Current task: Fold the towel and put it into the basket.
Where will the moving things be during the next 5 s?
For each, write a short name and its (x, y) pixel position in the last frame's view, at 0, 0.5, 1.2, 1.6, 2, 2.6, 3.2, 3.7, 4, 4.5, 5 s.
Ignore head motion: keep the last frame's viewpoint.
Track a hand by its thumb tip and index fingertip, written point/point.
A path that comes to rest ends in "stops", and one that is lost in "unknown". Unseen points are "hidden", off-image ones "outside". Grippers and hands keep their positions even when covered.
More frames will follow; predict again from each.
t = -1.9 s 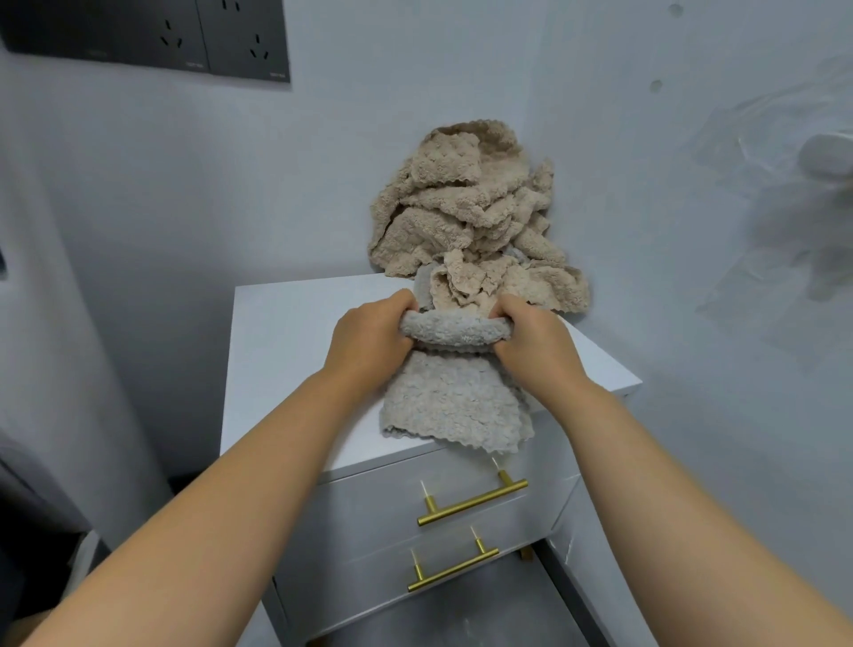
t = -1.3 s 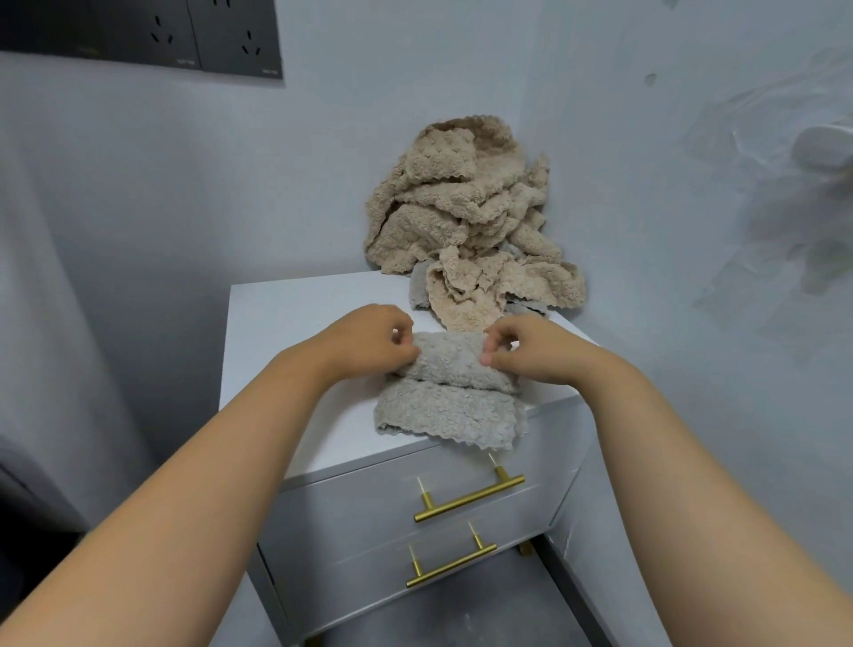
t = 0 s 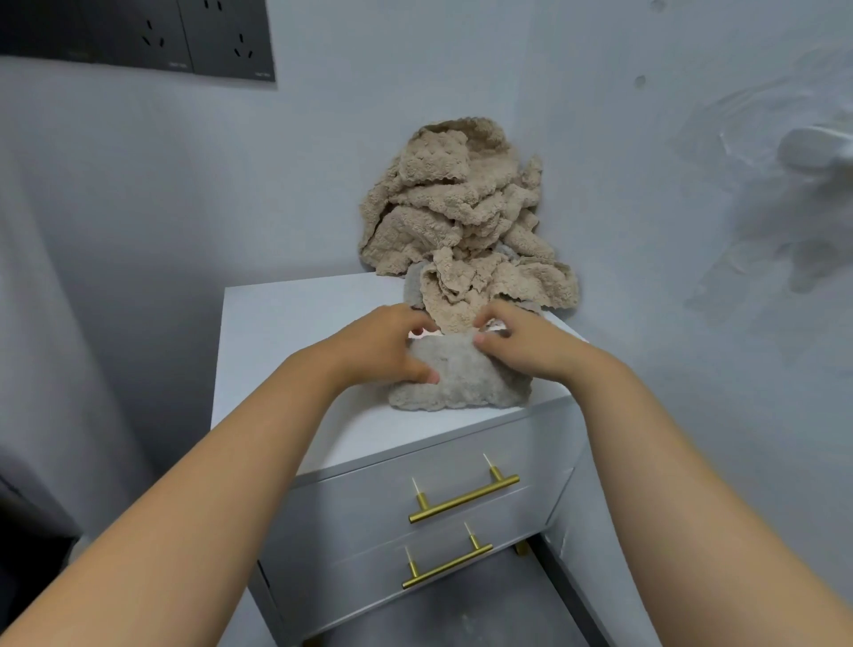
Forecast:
left hand: (439, 375)/(436, 331) (445, 370)/(430, 341) (428, 374)/(420, 338) (412, 378)/(404, 356) (421, 368)/(437, 330) (437, 368)/(456, 336) (441, 352)/(430, 356) (428, 349)/(417, 350) (421, 352)/(414, 355) (418, 359)/(415, 361) (412, 353)/(433, 362)
right hand: (471, 334)/(470, 331) (469, 396)/(465, 346) (465, 374)/(466, 329) (474, 382)/(485, 336) (480, 378)/(485, 358) (487, 379)/(492, 372) (473, 347)/(493, 356) (468, 356)/(498, 356) (476, 365)/(486, 366) (476, 346)/(497, 359) (483, 358)/(477, 347)

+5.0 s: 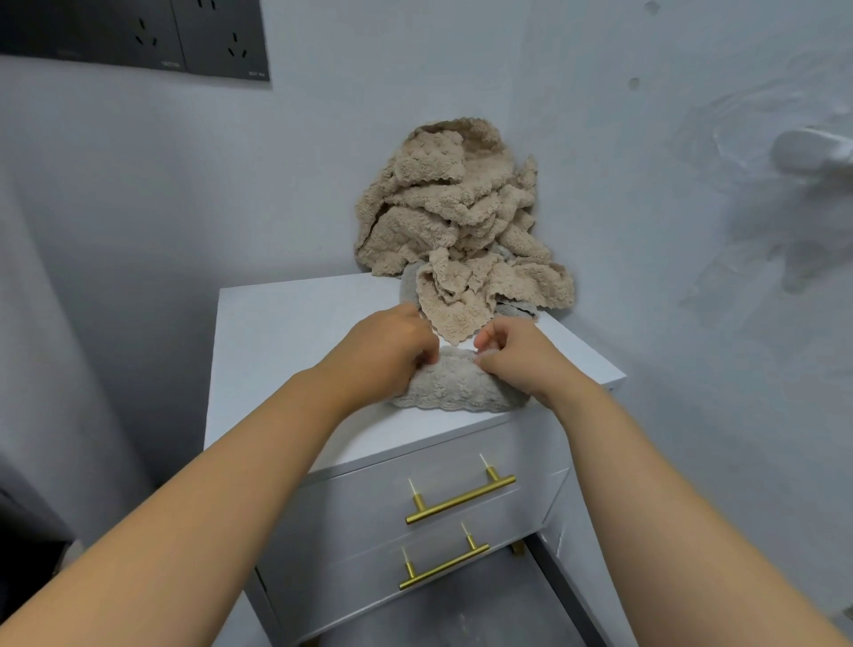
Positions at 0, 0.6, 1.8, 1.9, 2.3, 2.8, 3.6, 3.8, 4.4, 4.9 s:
grey textured towel: (456, 382) (462, 384) (446, 376) (443, 377) (472, 371) (650, 430) outside outside outside outside
left hand: (408, 354)/(430, 363) (409, 362)/(436, 369) (431, 380)/(430, 365) (415, 392)/(426, 370) (443, 381)/(459, 346) (613, 426)/(599, 412) outside outside outside outside
right hand: (479, 359)/(473, 348) (476, 366)/(496, 362) (480, 396)/(441, 348) (488, 392)/(445, 350) (518, 382)/(502, 364) (636, 448)/(628, 397) outside outside outside outside

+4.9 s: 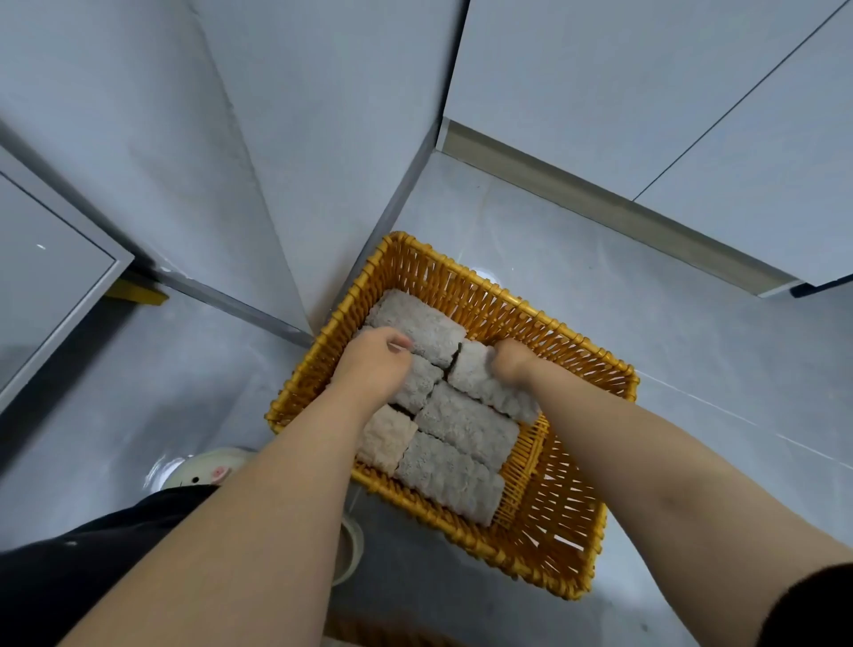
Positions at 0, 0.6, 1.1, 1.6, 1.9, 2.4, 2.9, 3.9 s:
grey textured towel: (490, 379) (498, 380) (502, 374) (484, 407) (484, 407) hidden hidden hidden
left hand: (401, 345)/(413, 339) (362, 358)/(369, 327) (361, 370)/(363, 329) (354, 333)/(367, 286) (128, 261)/(171, 205) unknown
right hand: (493, 359)/(493, 364) (459, 388)/(471, 351) (464, 379)/(476, 343) (430, 292)/(431, 256) (246, 254)/(241, 209) unknown

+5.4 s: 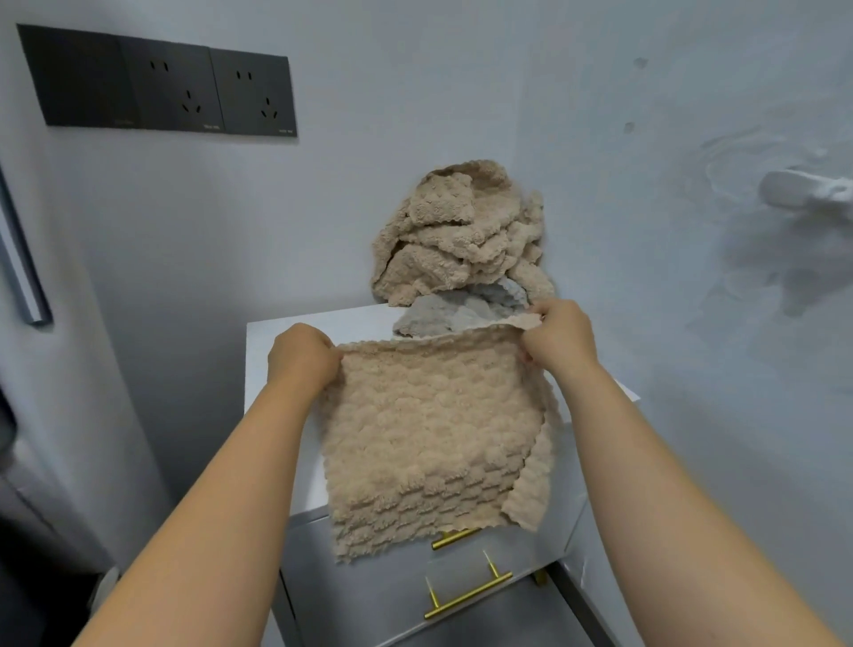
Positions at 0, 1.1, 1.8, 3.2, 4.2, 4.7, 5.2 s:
beige textured towel: (437, 434) (434, 383) (443, 395) (450, 402) (445, 424) (440, 438) (462, 449)
left hand: (332, 349)/(332, 367) (351, 327)/(355, 330) (324, 350)/(347, 358) (394, 374)/(385, 344) (402, 376)/(378, 365) (437, 404)/(423, 377) (453, 357)/(442, 365)
right hand: (531, 337)/(521, 329) (536, 328)/(529, 340) (568, 358)/(554, 364) (553, 367)/(534, 369) (511, 376)/(540, 377) (511, 364)/(513, 353) (464, 360)/(484, 343)

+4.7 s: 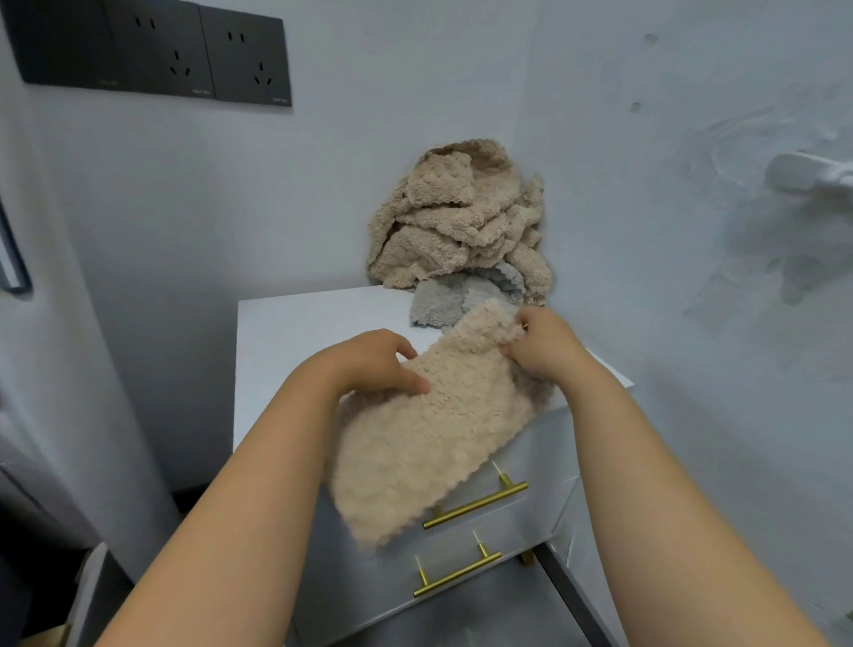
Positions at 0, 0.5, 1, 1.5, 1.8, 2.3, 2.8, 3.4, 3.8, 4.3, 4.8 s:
beige textured towel: (433, 420) (456, 431) (449, 438) (431, 417) (433, 408) (428, 412) (430, 425) (430, 427) (437, 413) (431, 403) (423, 387)
left hand: (431, 385)/(418, 359) (449, 338)/(438, 346) (415, 339)/(390, 350) (383, 326)/(378, 324) (376, 315)/(373, 315) (373, 344)/(371, 336) (375, 340)/(376, 372) (399, 372)/(393, 362) (404, 352)/(392, 347) (386, 354)/(379, 345) (376, 352)/(370, 342)
right hand: (507, 347)/(509, 336) (460, 341)/(480, 326) (477, 323)/(508, 331) (465, 312)/(467, 322) (455, 306)/(452, 315) (464, 336)/(463, 335) (473, 358)/(468, 365) (446, 371)/(448, 345) (450, 354)/(455, 350) (459, 368)/(452, 344) (453, 360)/(461, 343)

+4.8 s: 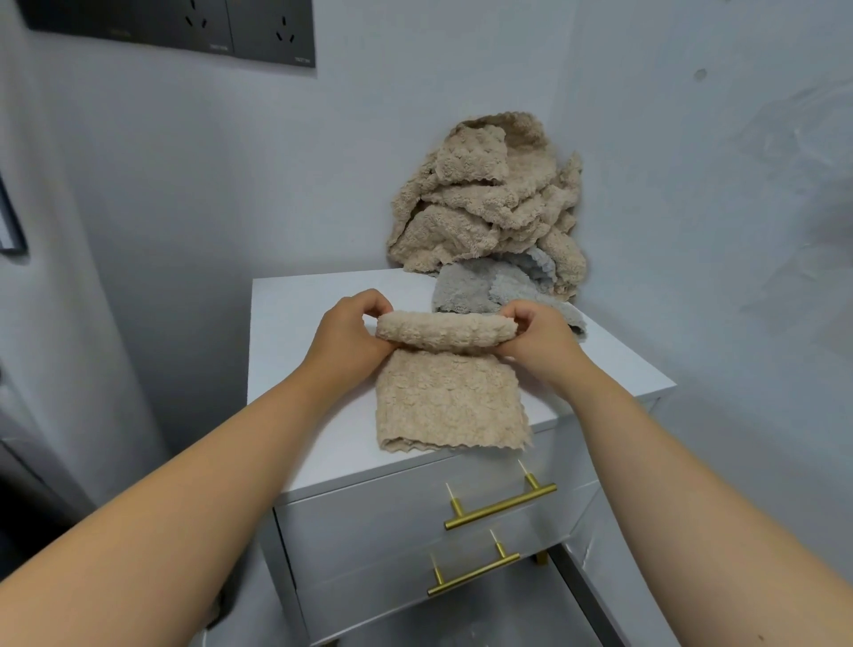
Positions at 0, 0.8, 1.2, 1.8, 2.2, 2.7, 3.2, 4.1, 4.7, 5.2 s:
beige textured towel: (449, 378) (446, 389) (449, 383) (454, 353) (460, 372) (457, 383) (473, 349) (662, 391) outside outside
left hand: (399, 338)/(394, 327) (417, 350)/(412, 319) (420, 353)/(407, 337) (415, 357)/(422, 322) (429, 328)/(427, 366) (447, 379)/(433, 355) (465, 349)/(435, 294) (660, 395)/(628, 364) outside outside
right hand: (481, 350)/(491, 332) (471, 372)/(471, 331) (471, 372)/(474, 337) (485, 356)/(484, 330) (517, 337)/(488, 354) (472, 389)/(469, 359) (494, 346)/(495, 322) (746, 371)/(727, 348) outside outside

